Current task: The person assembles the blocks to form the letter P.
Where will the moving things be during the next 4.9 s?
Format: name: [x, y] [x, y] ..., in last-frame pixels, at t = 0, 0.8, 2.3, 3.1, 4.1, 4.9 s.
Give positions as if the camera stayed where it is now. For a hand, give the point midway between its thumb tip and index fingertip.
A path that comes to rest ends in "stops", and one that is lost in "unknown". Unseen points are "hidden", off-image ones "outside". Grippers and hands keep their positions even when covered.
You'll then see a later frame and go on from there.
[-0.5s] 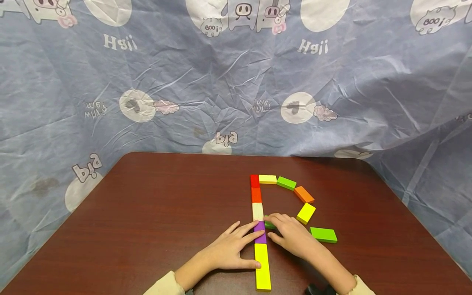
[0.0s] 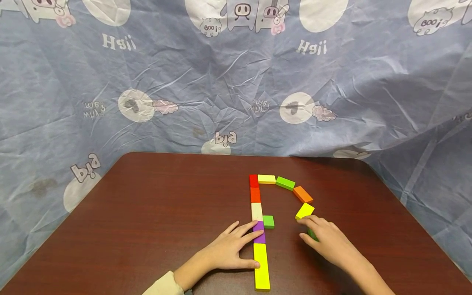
long green block: [313, 234] [292, 228] [284, 221] stops
right hand: [303, 229] [294, 234] [285, 228] [307, 217] [308, 205] unknown

